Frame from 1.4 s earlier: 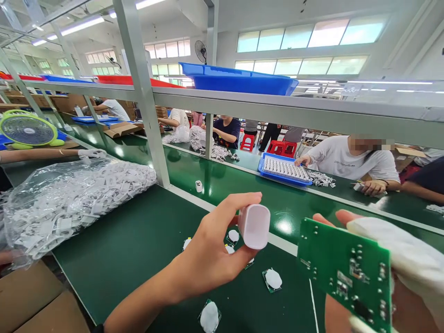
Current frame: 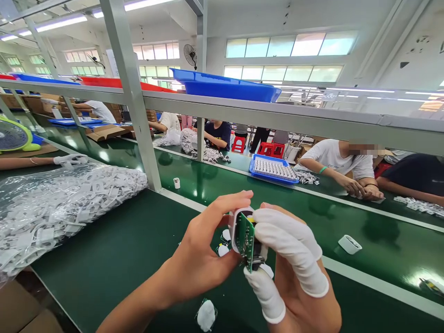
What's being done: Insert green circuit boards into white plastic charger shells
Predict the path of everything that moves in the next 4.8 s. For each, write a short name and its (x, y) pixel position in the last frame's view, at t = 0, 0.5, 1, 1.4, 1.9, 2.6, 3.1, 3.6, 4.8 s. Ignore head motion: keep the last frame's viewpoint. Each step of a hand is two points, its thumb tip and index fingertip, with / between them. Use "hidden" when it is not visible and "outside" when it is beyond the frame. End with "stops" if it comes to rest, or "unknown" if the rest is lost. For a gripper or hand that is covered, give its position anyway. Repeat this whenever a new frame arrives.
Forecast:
white plastic charger shell: (239, 230) (240, 230) (238, 226) (238, 227) (239, 228) (240, 228) (246, 216) (247, 222) (231, 230)
green circuit board: (248, 242) (259, 249) (246, 240) (246, 242) (246, 244) (244, 243) (245, 219) (247, 222) (231, 232)
left hand: (246, 243)/(252, 203) (244, 245)/(251, 205) (244, 245)/(251, 203) (246, 243)/(254, 203) (245, 243)/(255, 204) (247, 248)/(256, 207) (254, 228)/(249, 195) (259, 233)/(250, 205) (231, 220)/(224, 211)
right hand: (252, 261)/(257, 231) (246, 275)/(266, 239) (239, 260)/(244, 236) (242, 264)/(246, 235) (242, 270)/(249, 235) (233, 271)/(246, 234) (232, 239)/(265, 182) (234, 234)/(252, 189) (230, 239)/(235, 218)

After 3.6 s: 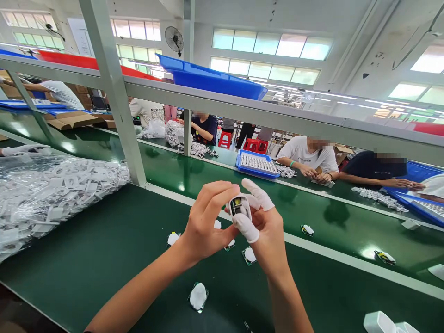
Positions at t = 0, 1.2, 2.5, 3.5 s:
white plastic charger shell: (239, 207) (226, 214) (197, 228) (202, 239)
green circuit board: (239, 207) (226, 216) (198, 226) (202, 239)
green circuit board with white paste: (307, 229) (307, 229) (257, 232) (260, 240)
left hand: (248, 217)/(242, 192) (225, 207)/(219, 199) (207, 234)/(201, 220) (216, 245)/(205, 235)
right hand: (228, 217)/(243, 179) (224, 223)/(230, 203) (253, 223)/(255, 219) outside

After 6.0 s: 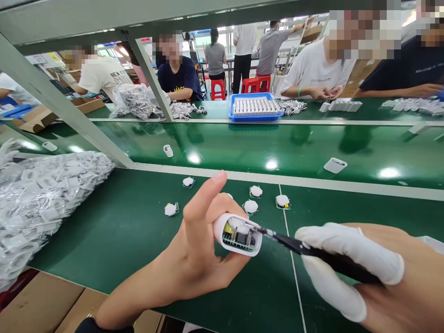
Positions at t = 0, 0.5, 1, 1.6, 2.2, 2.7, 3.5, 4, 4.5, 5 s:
white plastic charger shell: (238, 234) (247, 223) (240, 218) (246, 221) (254, 228) (251, 220) (269, 221) (293, 163) (274, 163) (274, 163)
green circuit board: (240, 237) (247, 227) (240, 220) (247, 225) (255, 233) (253, 224) hidden hidden hidden hidden
black tweezers: (316, 253) (281, 185) (263, 240) hidden hidden hidden hidden (248, 240) stops
white plastic charger shell: (393, 245) (393, 245) (393, 245) (393, 245) (393, 245) (393, 245) (393, 245) (393, 245) (333, 286) outside
left hand: (247, 234)/(228, 170) (258, 227)/(232, 174) (254, 220)/(222, 170) (257, 223)/(232, 183) (258, 230)/(246, 193) (263, 225)/(238, 183) (275, 231)/(269, 200) (228, 213)/(225, 207) (254, 219)/(236, 237) outside/(254, 292)
right hand: (307, 239)/(304, 254) (285, 197)/(272, 188) (262, 209)/(246, 207) (251, 229)/(246, 217) (257, 238)/(252, 221) (256, 232)/(254, 212) (270, 214)/(264, 211) (283, 154)/(290, 151) unknown

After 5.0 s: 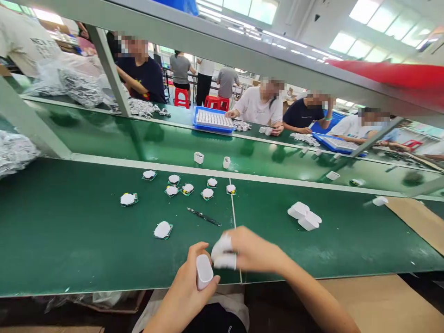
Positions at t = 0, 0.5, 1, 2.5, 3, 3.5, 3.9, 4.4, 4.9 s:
white plastic charger shell: (204, 271) (184, 248) (191, 238) (200, 262) (201, 258) (202, 249) (204, 243) (210, 245) (203, 240)
green circuit board with white paste: (231, 190) (235, 203) hidden (207, 266) (207, 260) (204, 246) (207, 245) (210, 246) (203, 243)
left hand: (210, 272)/(207, 244) (195, 263)/(191, 244) (206, 257)/(201, 230) (206, 264)/(201, 238) (208, 259)/(204, 234) (211, 258)/(203, 231) (218, 262)/(205, 231) (222, 260)/(212, 235) (207, 251)/(206, 229)
right hand: (218, 248)/(214, 248) (234, 206)/(230, 192) (238, 209)/(234, 205) (201, 288)/(213, 270) (205, 277)/(212, 273) (204, 263)/(205, 263) (208, 256)/(211, 223) (205, 255)/(208, 233) (215, 247)/(210, 239)

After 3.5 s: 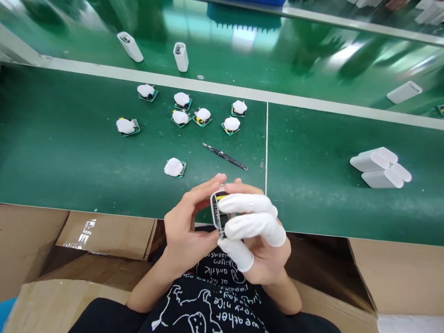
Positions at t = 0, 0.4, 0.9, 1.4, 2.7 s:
white plastic charger shell: (219, 209) (224, 203) (233, 206) (221, 198) (223, 222)
green circuit board with white paste: (223, 215) (223, 206) (229, 208) (221, 198) (233, 219)
left hand: (234, 218)/(222, 186) (243, 220)/(225, 186) (249, 220)/(237, 193) (228, 202)/(226, 182) (241, 267)/(244, 200)
right hand: (222, 234)/(223, 242) (228, 225)/(235, 173) (224, 219)/(229, 184) (238, 203)/(232, 190) (234, 234)/(234, 239)

